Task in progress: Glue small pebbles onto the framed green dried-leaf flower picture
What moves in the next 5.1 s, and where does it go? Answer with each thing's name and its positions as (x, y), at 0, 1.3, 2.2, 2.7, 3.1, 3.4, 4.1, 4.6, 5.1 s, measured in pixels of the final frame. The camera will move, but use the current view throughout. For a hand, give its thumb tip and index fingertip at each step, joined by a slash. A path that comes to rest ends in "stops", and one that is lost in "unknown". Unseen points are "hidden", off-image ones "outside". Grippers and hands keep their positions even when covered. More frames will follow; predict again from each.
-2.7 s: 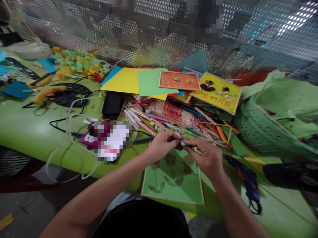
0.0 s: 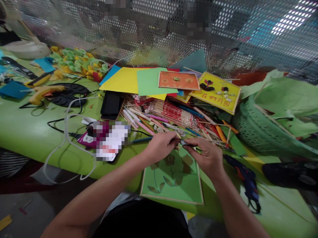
left hand: (176, 141)/(177, 145) (177, 140)/(179, 141) (188, 140)/(184, 137) (187, 142)/(183, 139) (186, 142)/(183, 140) (184, 142)/(183, 140) (184, 140)/(183, 143) (184, 141)/(180, 146) (182, 142)/(180, 147)

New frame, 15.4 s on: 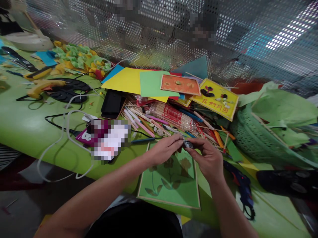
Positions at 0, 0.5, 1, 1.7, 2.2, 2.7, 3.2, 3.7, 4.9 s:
small grey pebble: (188, 144) (186, 145) (187, 144) (186, 144) (189, 145) (187, 145) (187, 145) (188, 144) (193, 139)
left hand: (184, 142)/(182, 149) (182, 142)/(182, 147) (182, 143)/(180, 147) (182, 143)/(179, 144) (185, 143)/(181, 146) (180, 143)/(178, 146) (181, 142)/(180, 146) (181, 141)/(181, 147) (181, 138)/(180, 142)
right hand: (187, 148)/(188, 141) (186, 149)/(187, 142) (186, 148)/(188, 141) (185, 149)/(187, 143) (186, 149)/(188, 142) (185, 149)/(187, 143) (186, 149)/(187, 143) (186, 149)/(188, 142) (191, 143)/(194, 136)

